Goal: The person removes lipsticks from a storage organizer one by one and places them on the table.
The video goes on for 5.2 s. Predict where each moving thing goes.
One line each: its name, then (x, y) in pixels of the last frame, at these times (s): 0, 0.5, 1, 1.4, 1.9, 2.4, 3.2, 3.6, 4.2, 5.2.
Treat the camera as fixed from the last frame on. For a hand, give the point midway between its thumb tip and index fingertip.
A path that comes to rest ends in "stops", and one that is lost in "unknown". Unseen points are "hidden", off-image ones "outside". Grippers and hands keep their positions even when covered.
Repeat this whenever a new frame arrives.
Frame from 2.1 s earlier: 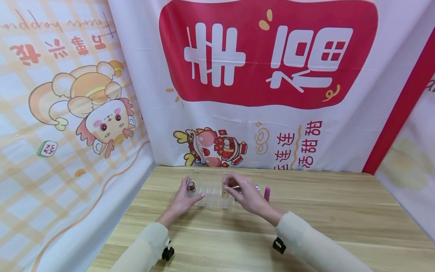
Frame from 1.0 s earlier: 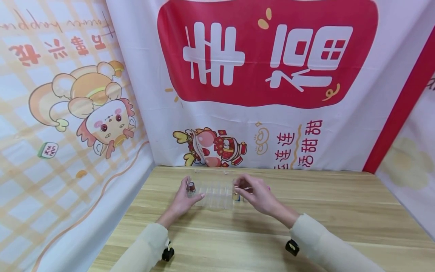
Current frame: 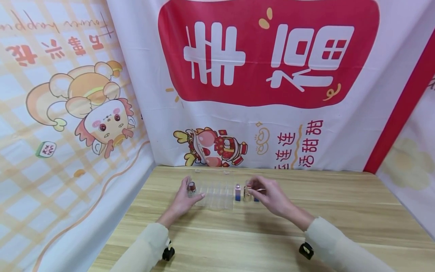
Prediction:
rose-gold lipstick: (247, 193) (253, 192) (257, 193) (260, 193) (267, 194) (273, 194) (277, 193) stops
right hand: (244, 189) (248, 189) (252, 188) (256, 188) (262, 190) (269, 189) (274, 189) (274, 187) (275, 188) (276, 190)

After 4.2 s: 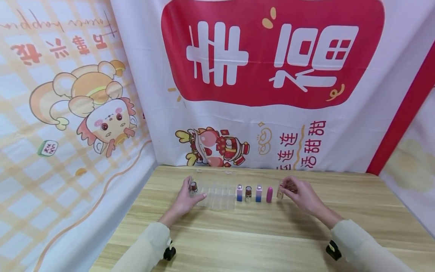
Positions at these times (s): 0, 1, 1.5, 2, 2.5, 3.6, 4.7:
right hand: (277, 188) (278, 191) (278, 191) (278, 191) (278, 192) (285, 194) (274, 204)

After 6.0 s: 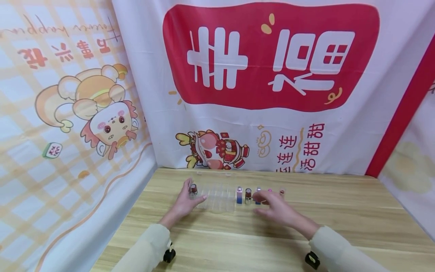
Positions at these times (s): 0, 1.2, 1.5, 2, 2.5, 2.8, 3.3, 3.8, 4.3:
right hand: (249, 204) (230, 198) (226, 195) (220, 193) (214, 187) (210, 185) (203, 181) (198, 181) (193, 182)

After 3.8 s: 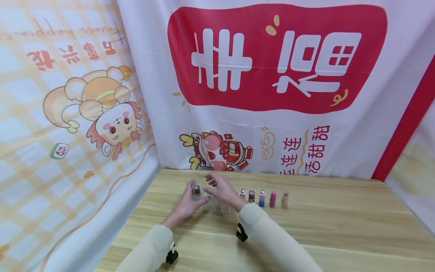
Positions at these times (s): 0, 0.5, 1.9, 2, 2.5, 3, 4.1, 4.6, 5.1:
dark red and silver lipstick: (196, 190) (196, 190) (196, 192) (196, 192) (197, 192) (197, 190) (198, 185) (200, 186) (204, 186)
right hand: (201, 182) (196, 183) (192, 188) (192, 188) (193, 188) (193, 187) (194, 180) (195, 181) (199, 181)

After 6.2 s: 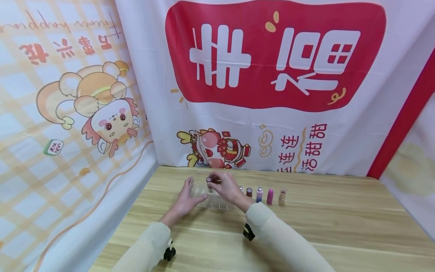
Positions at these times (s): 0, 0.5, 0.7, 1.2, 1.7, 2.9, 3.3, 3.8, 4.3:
dark red and silver lipstick: (209, 185) (213, 186) (214, 187) (217, 188) (221, 189) (234, 194) (245, 199) (261, 202) (270, 203)
right hand: (204, 181) (207, 182) (208, 182) (212, 184) (216, 185) (228, 190) (240, 194) (256, 198) (265, 199)

